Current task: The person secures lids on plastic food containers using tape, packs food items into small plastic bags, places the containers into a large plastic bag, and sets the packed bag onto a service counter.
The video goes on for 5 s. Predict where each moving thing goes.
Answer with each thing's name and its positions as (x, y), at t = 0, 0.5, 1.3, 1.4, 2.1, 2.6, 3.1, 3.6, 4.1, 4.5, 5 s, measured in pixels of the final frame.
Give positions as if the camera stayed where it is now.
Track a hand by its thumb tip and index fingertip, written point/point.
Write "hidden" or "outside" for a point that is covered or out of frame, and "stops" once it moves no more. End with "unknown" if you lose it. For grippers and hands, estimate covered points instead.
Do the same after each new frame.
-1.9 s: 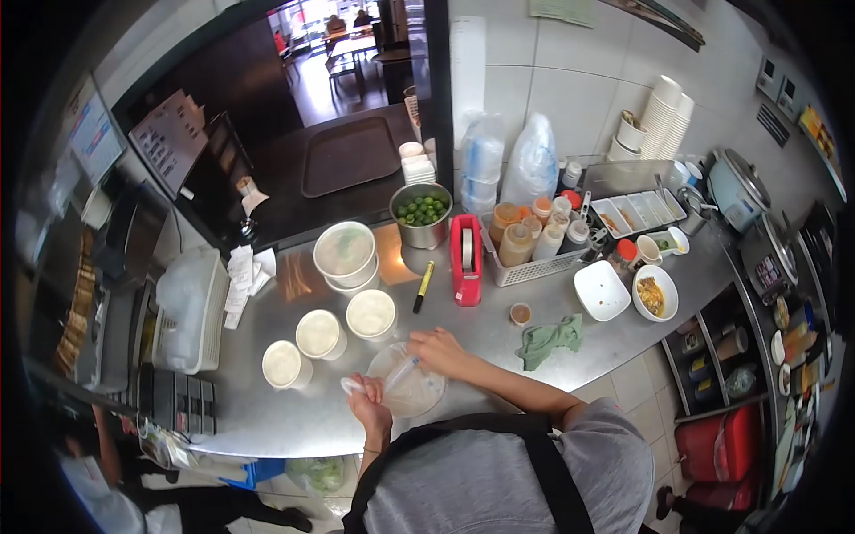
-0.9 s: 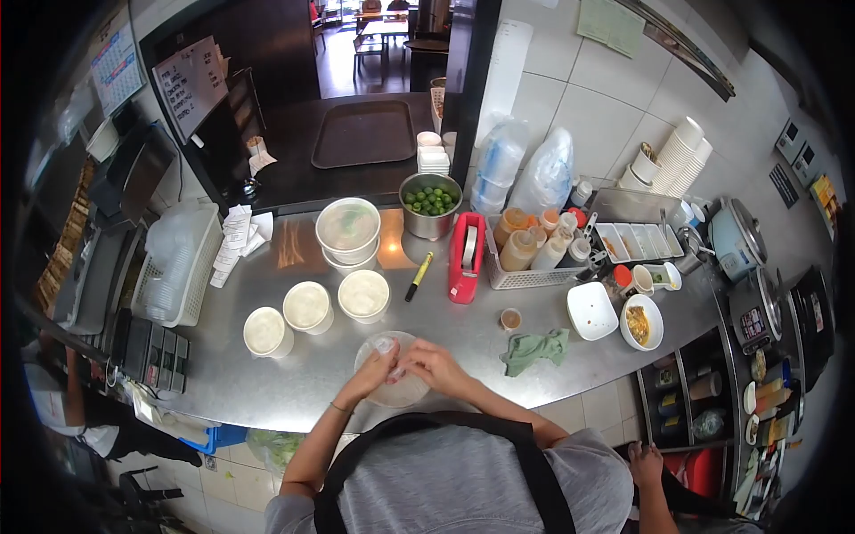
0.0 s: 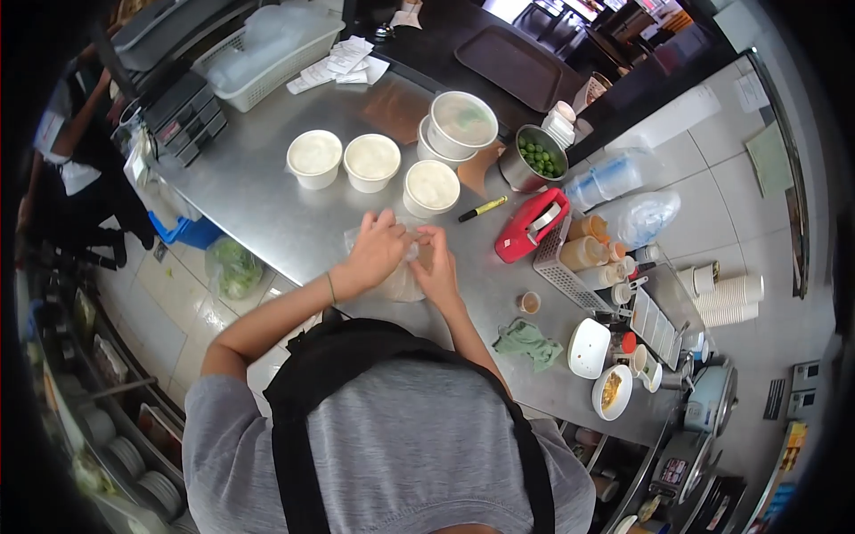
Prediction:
round food container wrapped in clear plastic bag: (393, 262) (398, 262) (404, 259) (405, 259) (410, 258) (410, 258) (407, 262) (407, 263) (424, 272) (409, 247) (409, 247)
small clear plastic bag: hidden hidden hidden hidden hidden hidden hidden hidden hidden (653, 141) (528, 275)
left hand: (396, 244)/(408, 231) (411, 235)/(413, 246) (410, 243)/(407, 250) (411, 251)/(409, 253) (416, 261)/(418, 257) (413, 244)/(413, 239) (414, 257)/(411, 255) (407, 243)/(407, 240) (449, 294)/(463, 280) (522, 254)/(523, 228) (531, 261)/(539, 239)
right hand: (412, 260)/(421, 225) (416, 255)/(406, 249) (434, 275)/(429, 282) (434, 278)/(428, 284) (424, 268)/(427, 258) (415, 254)/(431, 241) (417, 260)/(429, 250) (412, 266)/(413, 266) (625, 162)/(654, 170) (655, 165)/(649, 154) (550, 287)/(547, 269)

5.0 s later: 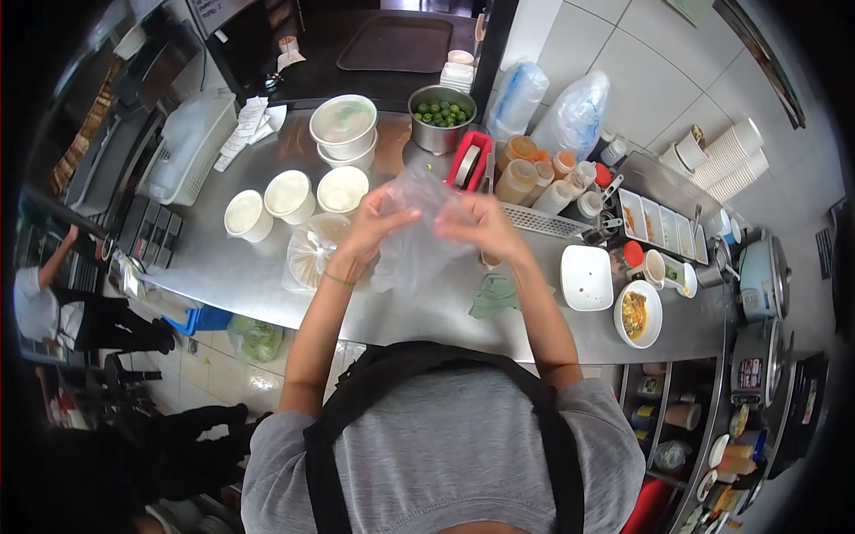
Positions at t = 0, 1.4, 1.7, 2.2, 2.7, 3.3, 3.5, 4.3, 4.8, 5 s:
small clear plastic bag: (418, 230) (427, 278) (431, 276) (437, 274) (447, 259) (453, 264) (457, 259) (458, 257) (438, 260) (453, 309)
small cup of brown sauce: (489, 259) (479, 258) (430, 279) (435, 282) (434, 278) (433, 273) (444, 272) (448, 290) (452, 307) (454, 315)
left hand: (417, 215)/(418, 189) (403, 280)/(413, 264) (416, 286)/(434, 262) (431, 288)/(433, 257) (440, 287)/(435, 263) (439, 287)/(434, 257) (448, 287)/(443, 257) (449, 278)/(449, 269) (432, 249)/(431, 242) (447, 290)/(450, 284)
right hand: (443, 230)/(438, 214) (487, 251)/(490, 247) (439, 268)/(441, 263) (438, 279)/(443, 269) (431, 239)/(426, 232) (506, 250)/(517, 225) (435, 284)/(450, 247) (452, 278)/(467, 252) (453, 295)/(445, 302) (449, 291)/(457, 299)

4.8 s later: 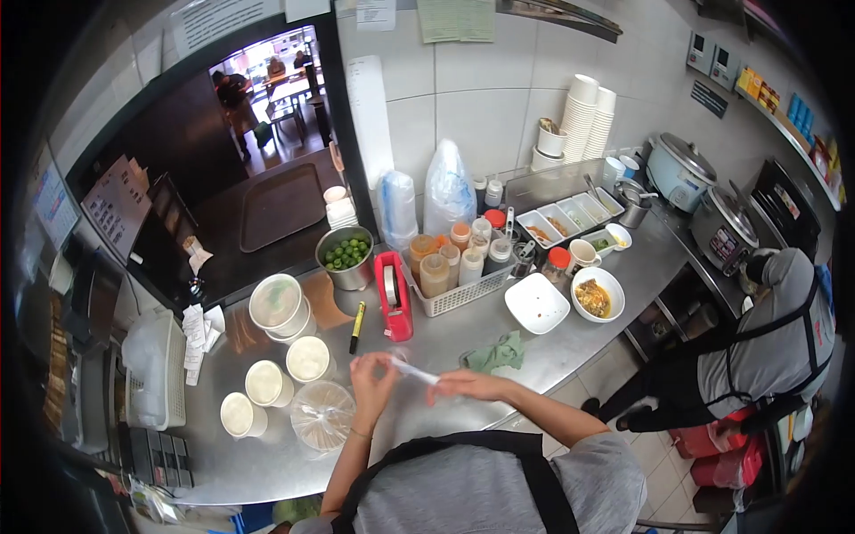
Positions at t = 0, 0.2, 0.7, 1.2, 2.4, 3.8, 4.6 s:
small clear plastic bag: (413, 371) (447, 399) (413, 359) (426, 331) (406, 388) (376, 378) (376, 378)
small cup of brown sauce: (445, 398) (449, 403) hidden hidden (410, 407) (378, 381) (378, 381)
green cloth: (496, 354) (496, 354) (496, 354) (496, 354) (496, 354) (483, 362) (479, 364)
large red carrier bag: hidden hidden hidden hidden hidden (422, 462) (417, 439)
left hand: (403, 367)/(399, 362) (432, 389)/(431, 384) (416, 357)/(414, 352) (413, 343)/(414, 336) (397, 392)/(400, 385) (466, 377)/(461, 375) (374, 462)/(371, 462)
right hand: (439, 390)/(437, 398) (434, 389)/(444, 390) (449, 332)/(436, 341) (421, 356)/(423, 339) (407, 391)/(394, 383) (478, 354)/(481, 353) (431, 483)/(424, 480)

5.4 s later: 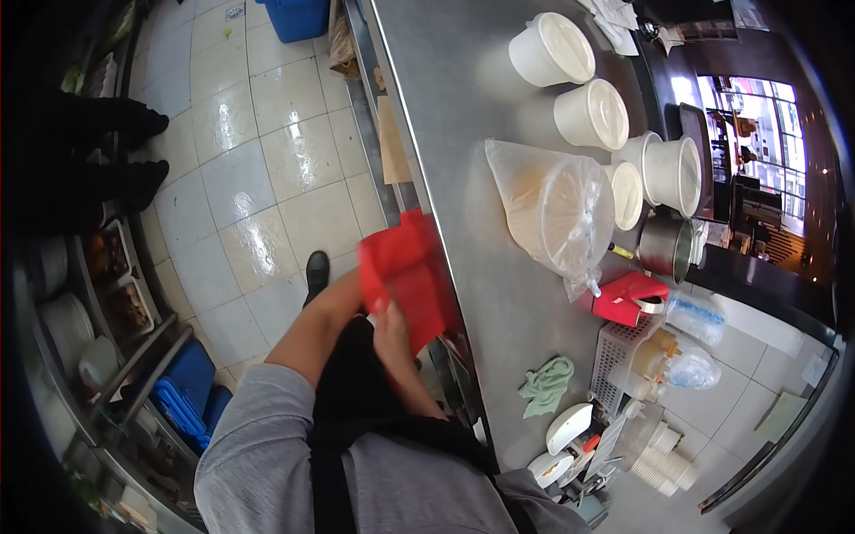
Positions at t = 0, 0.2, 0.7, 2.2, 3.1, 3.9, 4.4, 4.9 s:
round food container wrapped in clear plastic bag: (558, 210) (558, 210) (558, 210) (558, 210) (558, 210) (574, 227) (653, 189) (595, 6)
large red carrier bag: (407, 278) (324, 330) (248, 258) (723, 76) outside outside outside outside
left hand: (417, 236)/(431, 239) (374, 253)/(392, 255) (89, 303)/(103, 281) unknown
right hand: (379, 299)/(385, 286) (361, 384)/(342, 361) (547, 184)/(546, 155) (787, 180)/(819, 186) (680, 89)/(635, 65) (569, 258)/(557, 256) (697, 254)/(668, 231) (639, 26)/(637, 34)

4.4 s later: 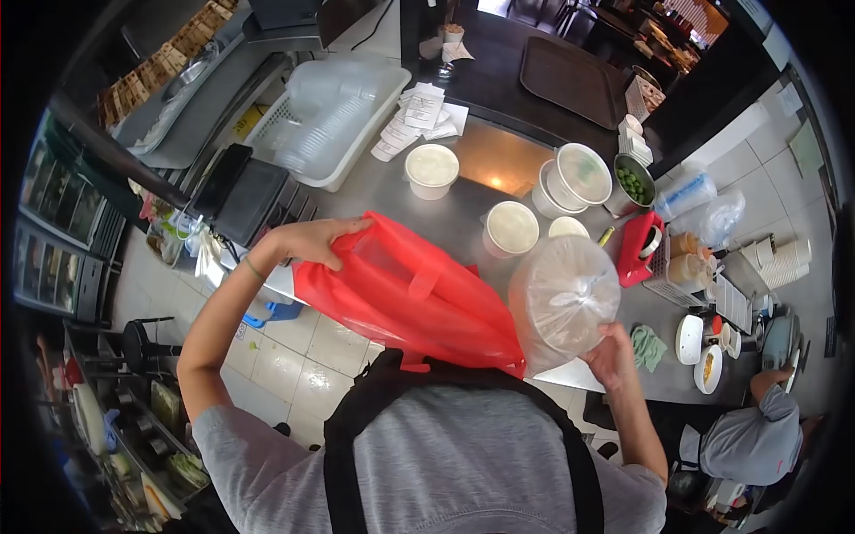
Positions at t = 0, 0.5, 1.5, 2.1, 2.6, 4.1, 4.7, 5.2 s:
round food container wrapped in clear plastic bag: (565, 294) (448, 256) hidden (435, 267) (433, 237) (415, 232) stops
large red carrier bag: (407, 296) (400, 313) (405, 293) (409, 281) (405, 277) (396, 273) (416, 274) (391, 280)
large white lidded paper bowl: (583, 175) (583, 175) (583, 175) (583, 175) (583, 175) (372, 280) (381, 286) hidden
large white lidded paper bowl: (557, 192) (557, 192) (557, 192) (557, 192) (557, 192) (557, 192) (562, 185) (394, 250)
left hand: (335, 265)/(374, 218) (393, 236)/(417, 226) (385, 311)/(379, 290) (396, 315)/(386, 277) (390, 336)/(389, 282) (319, 297)/(309, 248) (350, 248)/(341, 244) (344, 193)/(369, 173)
right hand: (601, 324)/(591, 298) (481, 280)/(477, 241) (463, 286)/(447, 274) (449, 228)/(443, 225) (383, 240)/(380, 228) (404, 270)/(407, 277) (580, 187)/(586, 197) (446, 229)/(452, 234)

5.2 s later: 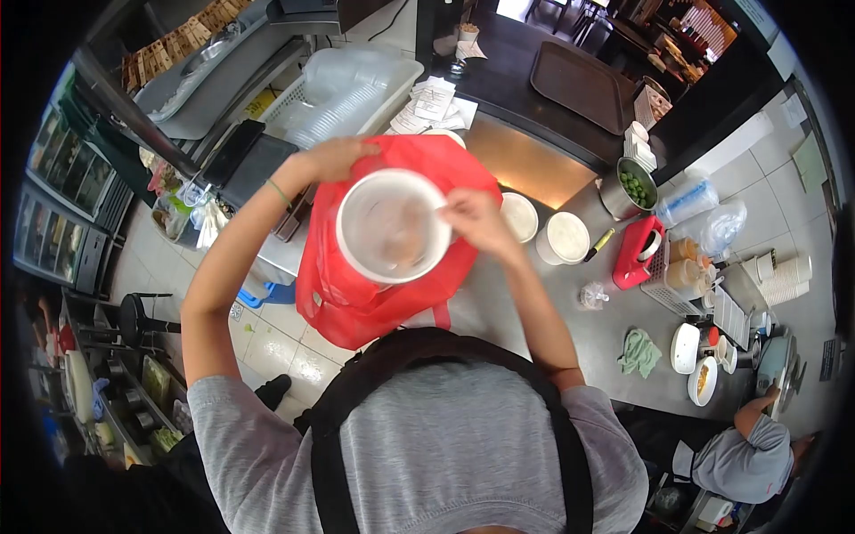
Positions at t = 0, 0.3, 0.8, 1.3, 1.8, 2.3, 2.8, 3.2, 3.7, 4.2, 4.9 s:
small clear plastic bag: (593, 295) (593, 295) (593, 295) (593, 295) (593, 295) (593, 295) (593, 295) (593, 295) (502, 241) (485, 251) (460, 266)
large red carrier bag: (387, 254) (383, 232) (388, 233) (397, 192) (424, 161) (424, 161) (424, 161) (424, 161) (432, 235) (484, 215) (502, 224)
large white lidded paper bowl: (393, 226) (372, 247) stops
small white lidded rice cup: (445, 136) (445, 136) (445, 136) (432, 113) (419, 91) (408, 71) (375, 216) (377, 216) (368, 222) stops
small white lidded rice cup: (517, 218) (517, 218) (518, 196) (425, 171) (428, 195) stops
small white lidded rice cup: (565, 239) (565, 239) (565, 239) (565, 239) (565, 239) (564, 210) (416, 155) (431, 168) stops
left hand: (349, 168)/(375, 152) (347, 160)/(374, 142) (401, 158)/(423, 151) (419, 117)/(440, 121) (453, 149)/(456, 130) (414, 105)/(412, 38) (391, 245)/(380, 171) (420, 241)/(402, 183) (454, 300)/(442, 277) (450, 310)/(450, 282) (415, 281)/(418, 266)
right hand: (444, 205)/(449, 211) (445, 210)/(452, 207) (522, 223)/(514, 163) (432, 205)/(410, 139) (524, 210)/(539, 181) (552, 222)/(559, 167) (391, 185)/(396, 120) (572, 227)/(583, 224) (499, 257)/(513, 230) (415, 268)/(410, 253) (725, 89)/(736, 78)

